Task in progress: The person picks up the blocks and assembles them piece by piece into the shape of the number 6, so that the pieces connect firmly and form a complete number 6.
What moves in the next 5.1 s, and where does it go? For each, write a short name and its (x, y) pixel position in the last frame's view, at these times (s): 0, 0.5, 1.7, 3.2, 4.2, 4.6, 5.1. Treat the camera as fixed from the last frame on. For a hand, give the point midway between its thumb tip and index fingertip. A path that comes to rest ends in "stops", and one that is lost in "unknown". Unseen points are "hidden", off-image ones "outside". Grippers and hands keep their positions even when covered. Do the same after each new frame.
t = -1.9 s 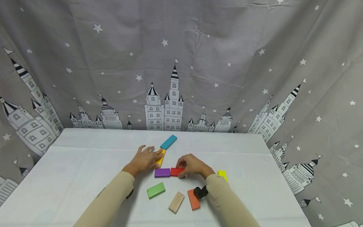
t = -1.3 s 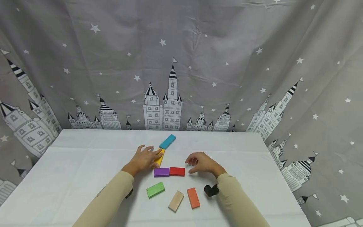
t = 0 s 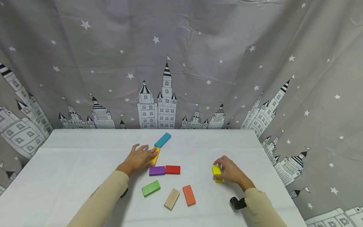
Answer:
bright yellow block: (217, 173) (217, 172) (204, 172) (190, 171) (187, 172) stops
right hand: (207, 171) (207, 171) (196, 173) (181, 171) (178, 172) (182, 171) (181, 172)

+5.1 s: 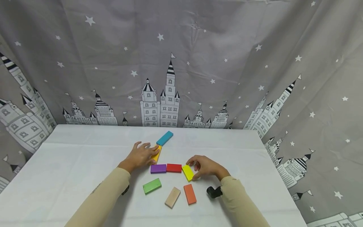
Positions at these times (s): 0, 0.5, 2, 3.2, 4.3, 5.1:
orange block: (190, 194) (190, 194) (190, 194) (190, 194) (188, 191) (181, 187)
right hand: (183, 171) (181, 173) (181, 173) (181, 189) (178, 192) (172, 188)

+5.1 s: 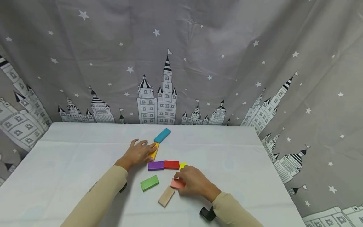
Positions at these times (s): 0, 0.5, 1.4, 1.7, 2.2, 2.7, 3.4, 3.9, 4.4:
right hand: (169, 185) (168, 183) (166, 183) (166, 182) (167, 183) (167, 183) (158, 194) (157, 199) (154, 198)

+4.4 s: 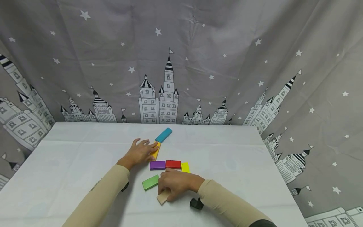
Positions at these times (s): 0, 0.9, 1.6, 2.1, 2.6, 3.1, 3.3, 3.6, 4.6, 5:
natural wood block: (164, 196) (162, 186) (163, 182) stops
right hand: (156, 197) (153, 186) (154, 183) (153, 182) (144, 180) (142, 181) (141, 181) (139, 182) stops

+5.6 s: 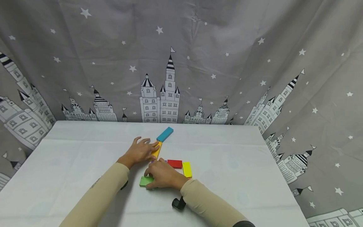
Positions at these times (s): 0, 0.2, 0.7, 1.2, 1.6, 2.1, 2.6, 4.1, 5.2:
green block: (147, 182) (148, 182) (148, 182) (148, 182) (148, 182) (148, 182) (148, 182) (149, 182) (140, 173)
left hand: (151, 153) (152, 152) (152, 152) (152, 152) (152, 152) (152, 152) (151, 153) (142, 183) (133, 174)
right hand: (139, 182) (141, 181) (150, 179) (157, 181) stops

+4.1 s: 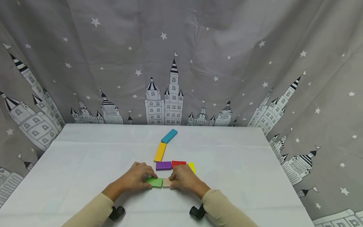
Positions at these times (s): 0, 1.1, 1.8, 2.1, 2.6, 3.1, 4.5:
green block: (154, 182) (145, 173) (147, 169) (148, 169) (149, 169) stops
left hand: (148, 183) (138, 174) (139, 171) (141, 170) (144, 169) stops

